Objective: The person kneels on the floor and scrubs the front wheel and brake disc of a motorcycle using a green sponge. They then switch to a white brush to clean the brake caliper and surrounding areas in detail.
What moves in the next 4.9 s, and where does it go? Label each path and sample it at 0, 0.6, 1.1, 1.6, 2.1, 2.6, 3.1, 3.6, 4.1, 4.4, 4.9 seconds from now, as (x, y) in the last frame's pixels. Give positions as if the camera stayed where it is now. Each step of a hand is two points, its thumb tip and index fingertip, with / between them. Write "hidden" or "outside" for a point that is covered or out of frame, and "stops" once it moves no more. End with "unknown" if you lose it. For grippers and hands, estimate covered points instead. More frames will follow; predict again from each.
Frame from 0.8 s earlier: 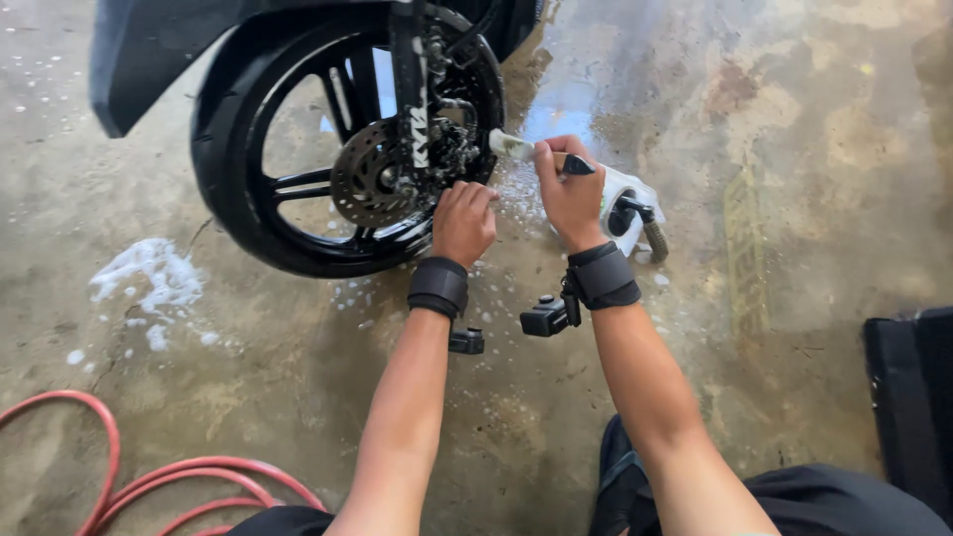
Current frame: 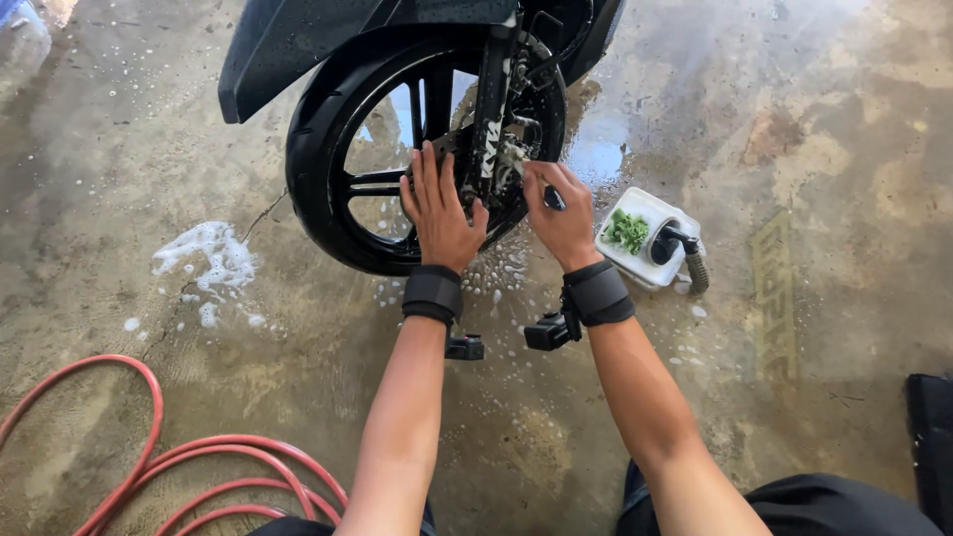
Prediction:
white-bristled brush with black handle: (536, 180) (526, 192) (514, 207) (518, 206) (527, 196) (533, 197) (531, 199) (553, 190) (554, 180) (555, 170) (560, 172)
left hand: (472, 199)/(448, 156) (476, 196)/(458, 175) stops
right hand: (530, 172)/(527, 164) (519, 186)/(514, 179) (508, 205)/(503, 200) (511, 204)/(506, 198) (529, 192)/(523, 189) (526, 201)/(525, 182) (527, 205)/(525, 185) (552, 185)/(544, 178) (550, 170)/(543, 163) (556, 166)/(549, 157) (560, 166)/(553, 156)

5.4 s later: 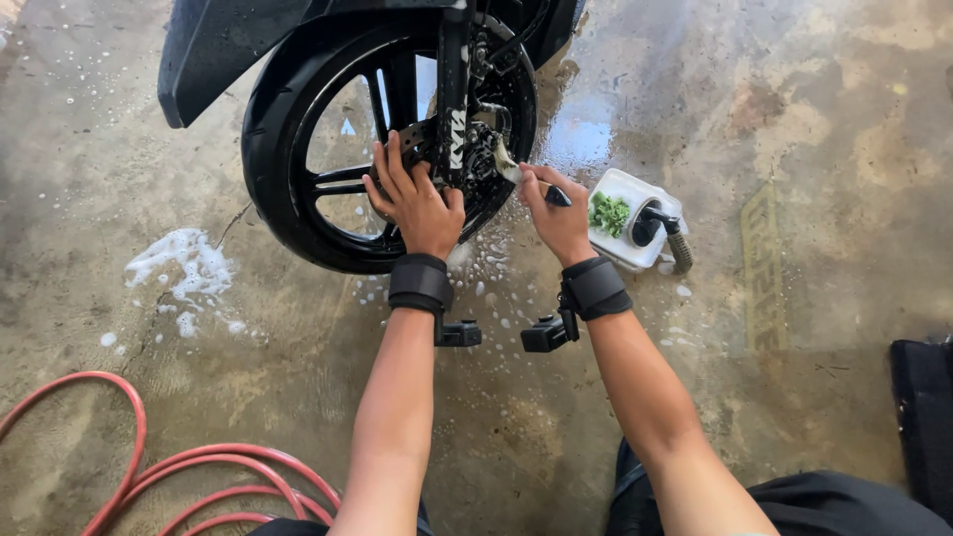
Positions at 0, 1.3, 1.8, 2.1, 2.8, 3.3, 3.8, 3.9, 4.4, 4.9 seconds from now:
white-bristled brush with black handle: (530, 180) (512, 194) (507, 208) (508, 206) (499, 215) (499, 214) (490, 232) (493, 230) (497, 198) (489, 235)
right hand: (528, 174)/(521, 168) (508, 196)/(507, 184) (503, 210)/(497, 196) (503, 209)/(498, 195) (496, 224)/(486, 214) (489, 214)/(483, 203) (488, 234)/(483, 226) (489, 229)/(483, 220) (490, 198)/(487, 175) (482, 232)/(479, 212)

